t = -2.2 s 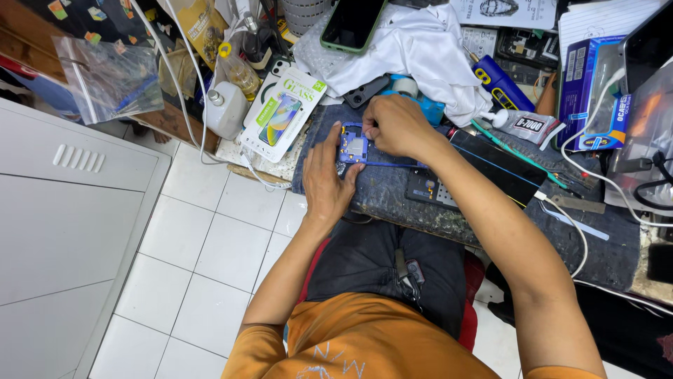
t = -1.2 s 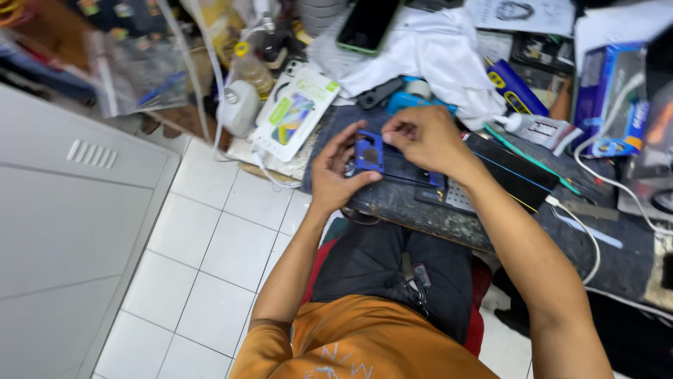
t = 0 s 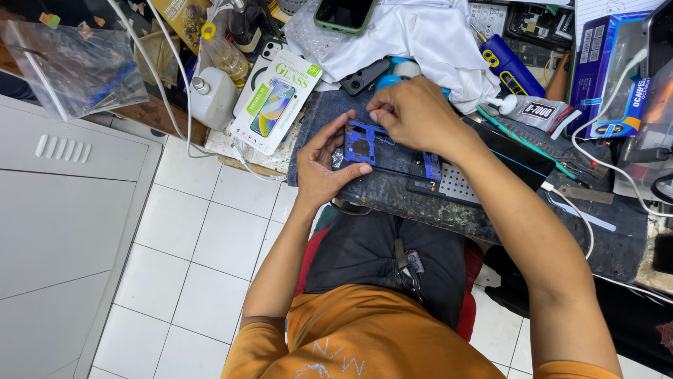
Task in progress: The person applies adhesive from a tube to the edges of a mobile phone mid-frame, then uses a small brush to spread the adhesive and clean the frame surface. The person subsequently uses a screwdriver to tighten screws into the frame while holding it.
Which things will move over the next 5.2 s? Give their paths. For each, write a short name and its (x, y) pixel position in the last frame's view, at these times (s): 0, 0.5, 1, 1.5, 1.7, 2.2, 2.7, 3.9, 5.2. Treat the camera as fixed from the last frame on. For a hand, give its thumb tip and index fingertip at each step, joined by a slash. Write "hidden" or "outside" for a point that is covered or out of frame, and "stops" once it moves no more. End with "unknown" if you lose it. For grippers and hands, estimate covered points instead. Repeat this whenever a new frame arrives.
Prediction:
blue phone mid-frame: (389, 154) (391, 154) (389, 155) (389, 151) (388, 149) (390, 151) (379, 164) (406, 165) (437, 76)
left hand: (371, 170)/(348, 115) (369, 167)/(347, 116) (367, 165)/(346, 117) (362, 161)/(343, 117) (360, 158)/(343, 118) (357, 157)/(343, 113) (357, 160)/(353, 152) (359, 166)/(335, 110) (436, 20)/(482, 44)
right hand: (376, 115)/(374, 109) (375, 124)/(373, 115) (380, 120)/(380, 116) (408, 186)/(401, 121) (409, 182)/(404, 118) (407, 186)/(408, 123) (402, 168)/(396, 157) (412, 205)/(444, 145) (452, 132)/(458, 116)

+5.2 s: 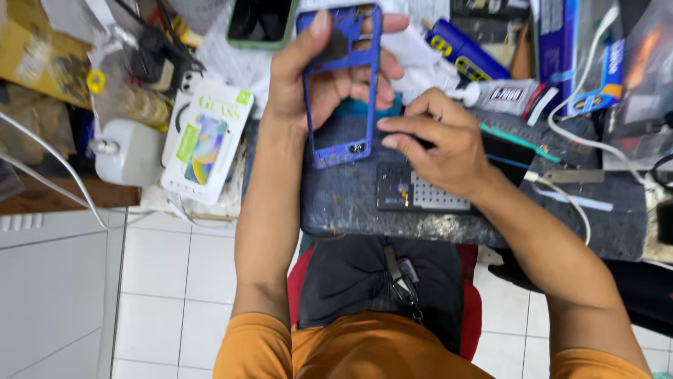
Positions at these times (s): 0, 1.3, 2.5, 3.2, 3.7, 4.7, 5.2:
blue phone mid-frame: (341, 86) (326, 93) (323, 98) (352, 82) (343, 63) (349, 88) (340, 82)
teal toothbrush: (510, 138) (510, 138) (510, 138) (510, 138) (485, 122) (422, 126) (399, 158)
left hand: (310, 19)/(387, 30) (314, 28)/(349, 34) (265, 32)/(358, 48) (287, 41)/(381, 39) (314, 36)/(384, 33) (320, 112)/(414, 52) (296, 112)/(391, 40)
right hand: (386, 142)/(386, 123) (353, 141)/(363, 135) (371, 156)/(367, 155) (391, 123)/(388, 122) (486, 98)/(488, 92) (424, 125)/(437, 114) (410, 151)/(411, 141)

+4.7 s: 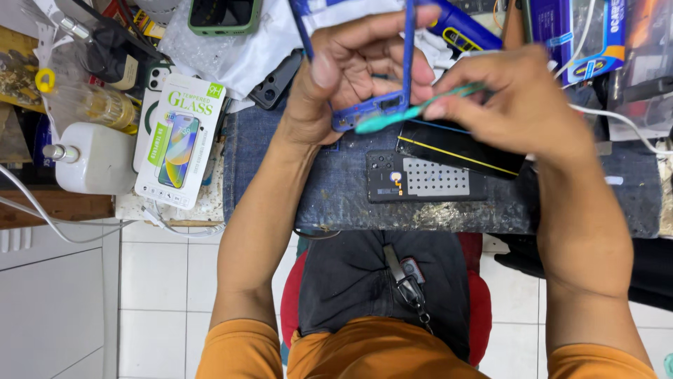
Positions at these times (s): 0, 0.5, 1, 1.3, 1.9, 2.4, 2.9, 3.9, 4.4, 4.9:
blue phone mid-frame: (355, 51) (346, 43) (299, 42) (277, 42) (256, 40) (264, 42) (278, 42) (329, 40) (366, 48) (419, 75)
teal toothbrush: (431, 104) (406, 140) (382, 125) (364, 132) (392, 98) (403, 92) (404, 96) (422, 78) (483, 33) (545, 34)
left hand: (325, 70)/(425, 17) (298, 71)/(401, 1) (191, 47)/(349, 1) (189, 64)/outside (179, 71)/outside (176, 68)/outside (171, 36)/(299, 15) (226, 16)/outside outside/(417, 7) (375, 29)/(455, 67)
right hand: (433, 105)/(446, 93) (418, 133)/(419, 123) (395, 125)/(392, 129) (377, 141)/(379, 149) (395, 106)/(396, 110) (404, 99)/(402, 103) (421, 97)/(420, 102) (423, 82)/(433, 85) (485, 45)/(483, 49) (537, 32)/(514, 26)

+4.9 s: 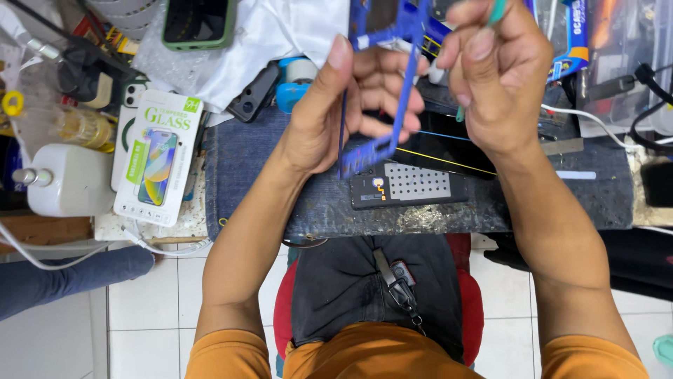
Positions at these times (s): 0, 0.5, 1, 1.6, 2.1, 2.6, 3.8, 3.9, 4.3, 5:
blue phone mid-frame: (379, 82) (352, 124) (332, 113) (339, 25) (228, 42) (235, 38) (359, 55) (357, 60) (353, 100) (336, 97)
teal toothbrush: (486, 37) (490, 49) (462, 50) (472, 46) (391, 98) (401, 68) (433, 41) (433, 42) (407, 72) (410, 75)
left hand: (329, 42)/(414, 72) (350, 63)/(412, 121) (347, 44)/(407, 104) (370, 85)/outside (245, 105)/outside (218, 74)/outside (317, 45)/(396, 32) (304, 45)/(386, 19) (277, 35)/outside outside/(370, 9)
right hand: (483, 34)/(464, 30) (451, 87)/(452, 84) (434, 103)/(433, 96) (427, 49)/(431, 43) (391, 96)/(385, 100) (392, 73)/(392, 74) (396, 76)/(402, 73) (397, 79)/(404, 80) (386, 112)/(394, 113) (402, 82)/(398, 88)

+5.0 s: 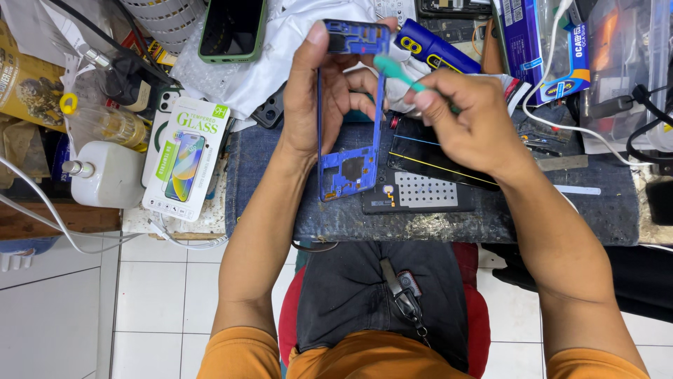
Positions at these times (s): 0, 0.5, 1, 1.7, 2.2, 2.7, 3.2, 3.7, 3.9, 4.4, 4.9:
blue phone mid-frame: (352, 108) (350, 117) (351, 124) (353, 118) (367, 138) (332, 52) (347, 59) (367, 38) (356, 44) (343, 27) (338, 10)
teal toothbrush: (423, 91) (439, 72) (433, 86) (434, 75) (465, 67) (427, 99) (429, 93) (446, 80) (436, 106) (435, 76) (411, 102)
left hand: (309, 21)/(387, 30) (317, 27)/(404, 62) (339, 32)/(418, 47) (342, 18)/(417, 37) (374, 51)/(443, 75) (265, 20)/outside (291, 22)/(393, 11) (368, 31)/outside (406, 70)/outside (302, 21)/outside (283, 8)/outside
right hand: (415, 96)/(410, 102) (430, 74)/(428, 80) (422, 88)/(437, 81) (427, 80)/(442, 77) (447, 94)/(442, 88) (403, 110)/(395, 110) (390, 131)/(391, 107) (395, 119)/(407, 84) (385, 126)/(404, 86) (393, 108)/(402, 78) (405, 105)/(410, 100)

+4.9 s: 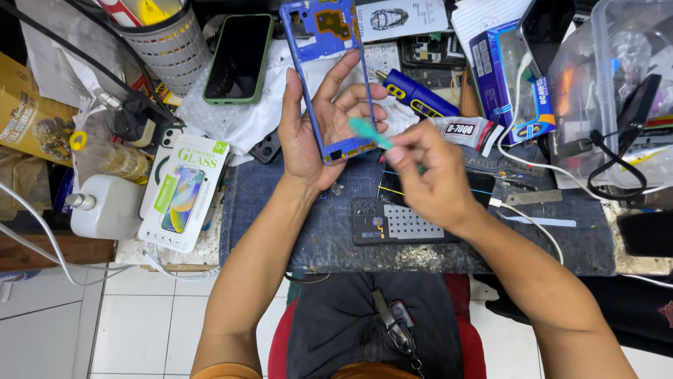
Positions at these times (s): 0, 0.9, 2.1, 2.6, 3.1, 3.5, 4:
blue phone mid-frame: (330, 78) (401, 119) (391, 123) (392, 124) (351, 118) (337, 115) (356, 122)
teal toothbrush: (394, 149) (391, 189) (401, 183) (383, 201) (455, 138) (410, 147) (434, 146)
left hand: (285, 77)/(359, 59) (373, 113)/(417, 110) (367, 113)/(412, 113) (373, 125)/(405, 114) (302, 90)/(381, 91) (284, 87)/(367, 83) (383, 152)/(388, 118)
right hand: (389, 152)/(393, 148) (379, 189)/(376, 181) (378, 186)/(375, 172) (369, 194)/(377, 185) (429, 132)/(428, 154) (410, 152)/(408, 162) (400, 170)/(399, 162)

